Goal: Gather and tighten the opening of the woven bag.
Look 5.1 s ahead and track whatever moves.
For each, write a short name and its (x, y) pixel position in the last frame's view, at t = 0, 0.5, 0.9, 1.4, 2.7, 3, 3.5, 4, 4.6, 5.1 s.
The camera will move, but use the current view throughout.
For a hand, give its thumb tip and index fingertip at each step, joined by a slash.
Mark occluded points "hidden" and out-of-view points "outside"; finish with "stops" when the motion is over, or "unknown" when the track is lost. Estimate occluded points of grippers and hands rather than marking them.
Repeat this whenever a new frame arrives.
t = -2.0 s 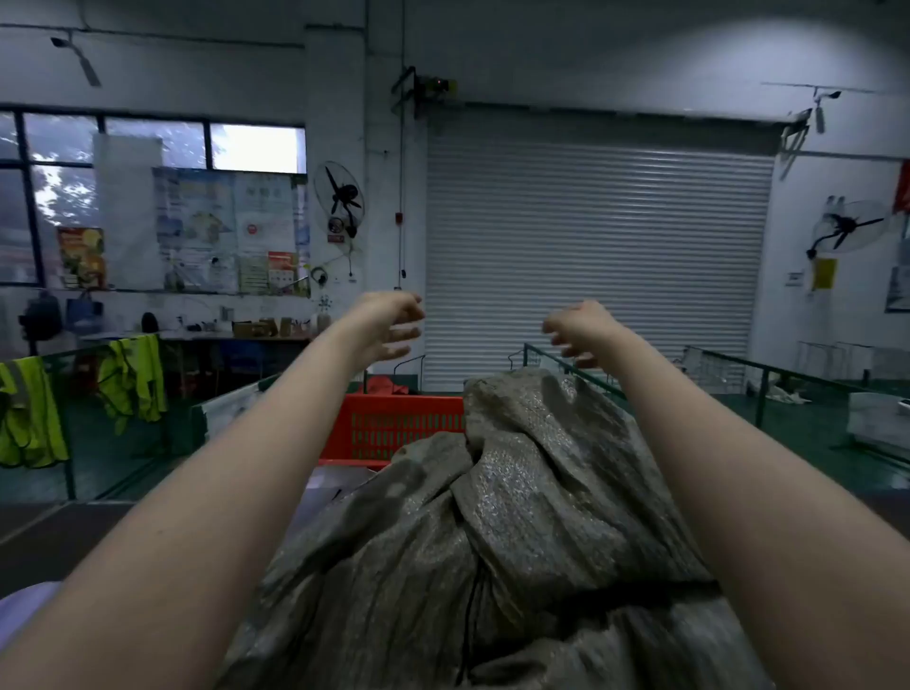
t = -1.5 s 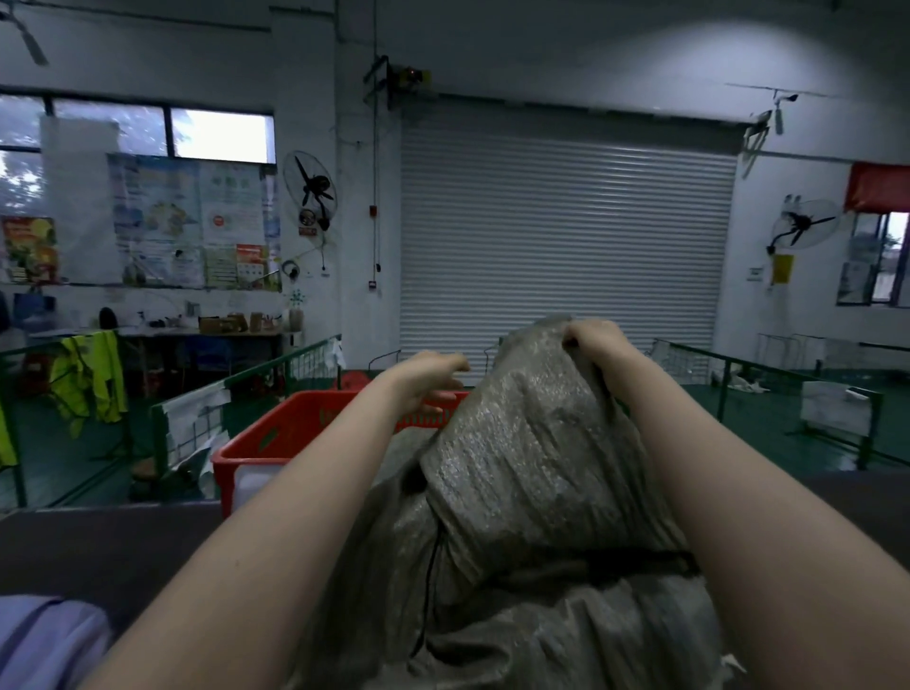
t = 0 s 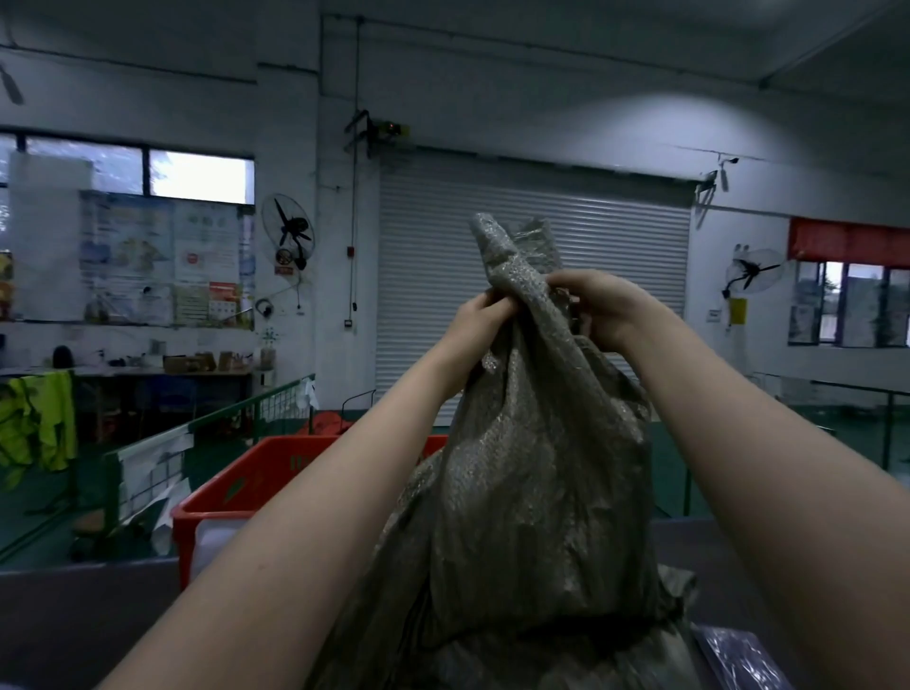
grey-green woven bag: (519, 512) (521, 503) (509, 471) (510, 487) (496, 490) (498, 480) (478, 486) (463, 540) (447, 580) (400, 612)
left hand: (522, 298)/(526, 298) (524, 287)/(545, 311) (462, 234)/(449, 238) (472, 240)/(450, 255) (480, 268)/(459, 307) (490, 283)/(491, 295) (472, 228)/(497, 239) (498, 361)/(486, 339) (473, 367)/(472, 370) (391, 401)/(393, 445)
right hand: (539, 281)/(547, 293) (562, 256)/(557, 268) (548, 271)/(536, 276) (580, 279)/(555, 271) (568, 241)/(547, 229) (526, 206)/(534, 208) (479, 290)/(485, 279) (426, 271)/(425, 271) (432, 439)/(430, 440) (452, 461)/(426, 439)

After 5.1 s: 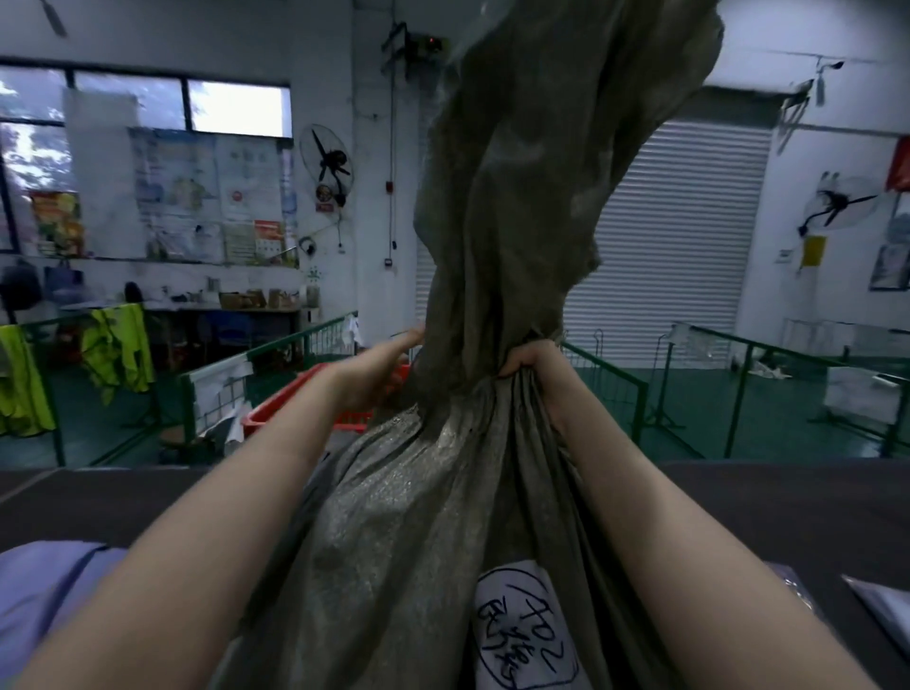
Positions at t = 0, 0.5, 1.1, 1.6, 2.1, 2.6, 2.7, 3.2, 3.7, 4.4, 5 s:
grey-green woven bag: (448, 512) (461, 502) (425, 545) (451, 602) (450, 613) (454, 615) (447, 613) (458, 606) (399, 606) (348, 674) outside
left hand: (440, 319)/(440, 366) (431, 316)/(420, 332) (432, 390)/(435, 418) (480, 471)/(460, 465) (454, 475)/(447, 469) (487, 455)/(471, 455) (482, 456)/(467, 458) (485, 439)/(454, 432) (528, 466)/(493, 436) (568, 634)/(551, 611) outside/(598, 632)
right hand: (500, 378)/(474, 357) (503, 376)/(491, 375) (457, 384)/(425, 393) (406, 425)/(416, 417) (446, 455)/(469, 439) (470, 466)/(472, 481) (478, 468)/(468, 465) (516, 480)/(527, 480) (505, 558)/(510, 607) (622, 527)/(546, 522) (646, 667)/(622, 689)

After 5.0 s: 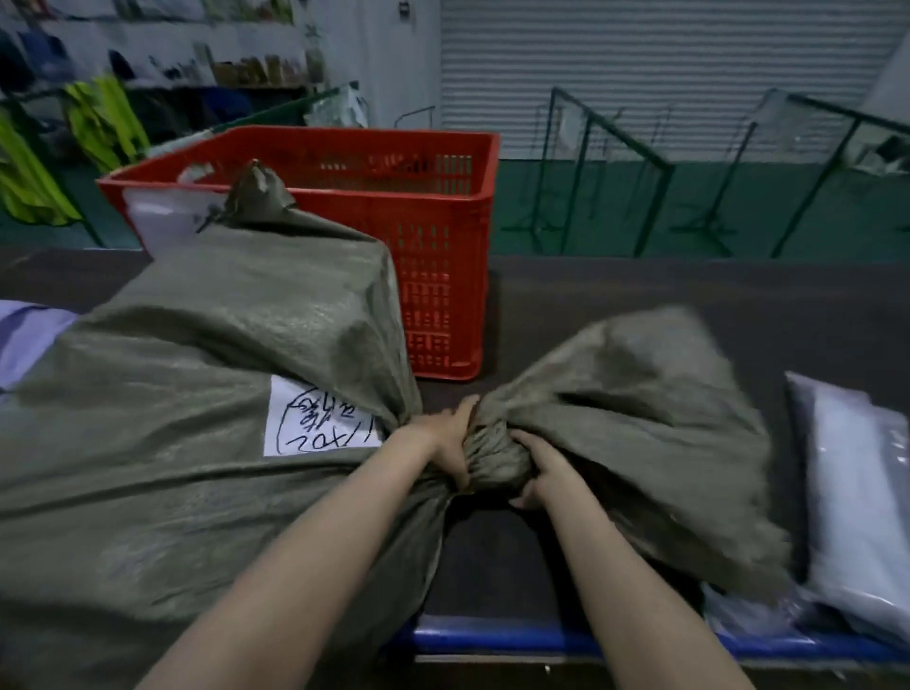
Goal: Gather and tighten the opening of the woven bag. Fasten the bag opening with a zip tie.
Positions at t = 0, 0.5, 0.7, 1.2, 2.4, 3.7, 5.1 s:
grey-green woven bag: (270, 427) (285, 411) (277, 410) (340, 416) (371, 438) (294, 407) (261, 438)
black zip tie: hidden hidden hidden hidden (671, 545) (484, 522) (467, 477)
left hand: (467, 494)/(471, 397) (470, 471)/(476, 416) (458, 471)/(473, 409) (625, 526)/(621, 458) (653, 535)/(664, 548) (440, 428)/(427, 427) (459, 419)/(465, 422)
right hand: (500, 425)/(478, 439) (522, 406)/(528, 389) (531, 425)/(533, 436) (662, 479)/(664, 507) (692, 566)/(686, 553) (508, 540)/(497, 561) (484, 526)/(476, 520)

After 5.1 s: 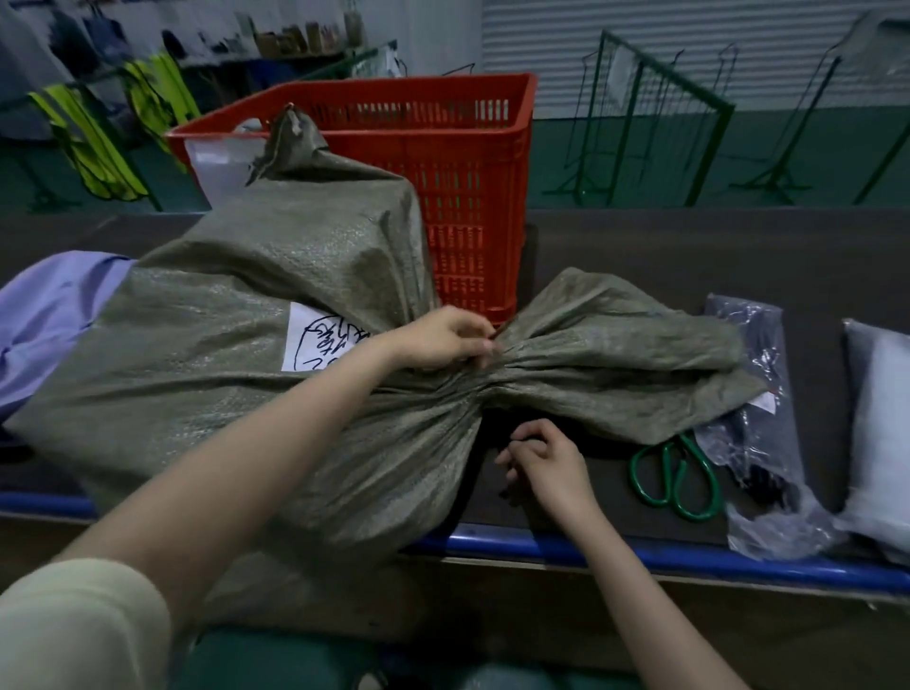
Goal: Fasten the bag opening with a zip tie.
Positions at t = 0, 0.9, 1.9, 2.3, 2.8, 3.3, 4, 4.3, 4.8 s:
black zip tie: (498, 398) (500, 414) (496, 414) (497, 416) (486, 423) (496, 420) (496, 412) (493, 408) (492, 425)
left hand: (491, 344)/(497, 349) (496, 405)/(500, 411) (494, 407)/(497, 412) (489, 405)/(495, 413) (485, 424)/(493, 428) (493, 420)/(517, 408) (494, 409)/(514, 396) (485, 396)/(495, 396) (480, 416)/(492, 408)
right hand: (513, 442)/(506, 436) (509, 418)/(492, 427) (492, 421)/(491, 413) (492, 423)/(473, 443) (478, 433)/(478, 459) (485, 419)/(483, 416) (501, 412)/(493, 433) (507, 410)/(504, 436) (478, 409)/(482, 431)

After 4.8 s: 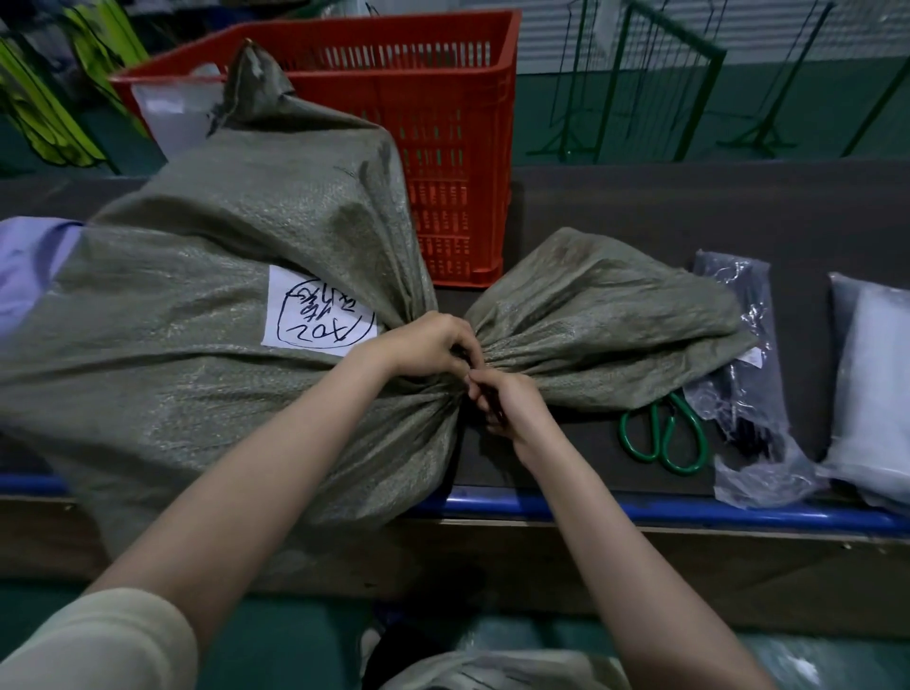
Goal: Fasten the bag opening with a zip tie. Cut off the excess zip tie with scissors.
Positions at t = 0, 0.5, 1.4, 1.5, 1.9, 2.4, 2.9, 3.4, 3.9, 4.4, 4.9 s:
black zip tie: (481, 387) (484, 386) (490, 411) (493, 413) (517, 422) (489, 458) (489, 458) (489, 458) (488, 440) (450, 270) (460, 259)
green-handled scissors: (663, 424) (663, 424) (663, 424) (663, 424) (663, 424) (675, 417) (664, 433) (657, 407) (591, 363) (537, 354) (520, 352)
left hand: (469, 378)/(481, 370) (464, 369)/(477, 357) (448, 376)/(464, 367) (446, 376)/(463, 367) (455, 372)/(478, 367) (583, 412)/(607, 426) (559, 389)/(595, 363) (569, 368)/(597, 376) (459, 389)/(473, 364) (465, 316)/(456, 312) (466, 323)/(459, 315)
right hand: (466, 371)/(470, 393) (478, 386)/(487, 407) (469, 380)/(471, 396) (471, 383)/(475, 402) (486, 386)/(490, 415) (636, 423)/(657, 412) (644, 451)/(692, 447) (654, 435)/(674, 417) (565, 377)/(596, 367) (524, 369)/(545, 348) (498, 375)/(517, 351)

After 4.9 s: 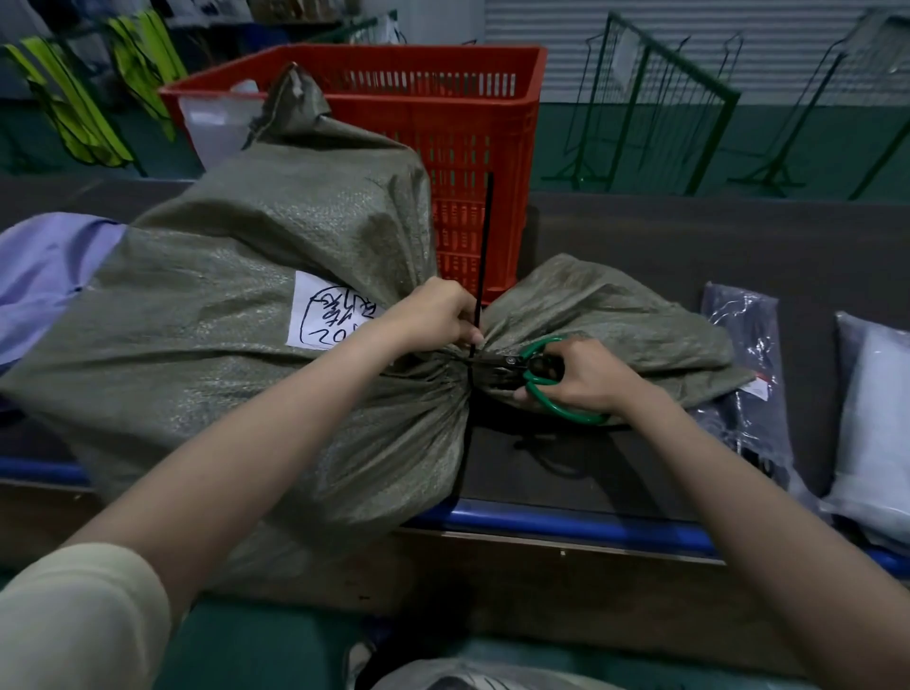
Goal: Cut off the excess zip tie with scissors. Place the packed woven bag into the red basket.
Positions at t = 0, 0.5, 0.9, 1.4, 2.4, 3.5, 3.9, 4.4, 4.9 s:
black zip tie: (481, 277) (480, 271) (507, 259) (641, 408) (642, 363) (662, 415) (617, 418) stops
green-handled scissors: (533, 370) (532, 369) (570, 375) (685, 411) (671, 439) stops
left hand: (481, 339)/(475, 331) (479, 332)/(476, 326) (503, 325)/(497, 333) (614, 466)/(606, 475) (615, 422)/(601, 421) (594, 379)/(600, 329) (585, 349)/(597, 314) (476, 313)/(474, 305) (399, 168)/(399, 187)
right hand: (510, 391)/(529, 369) (503, 382)/(551, 370) (560, 378)/(594, 387) (670, 418)/(681, 451) (660, 430)/(694, 431) (645, 414)/(667, 412) (638, 391)/(649, 389) (465, 370)/(498, 364) (402, 259)/(454, 225)

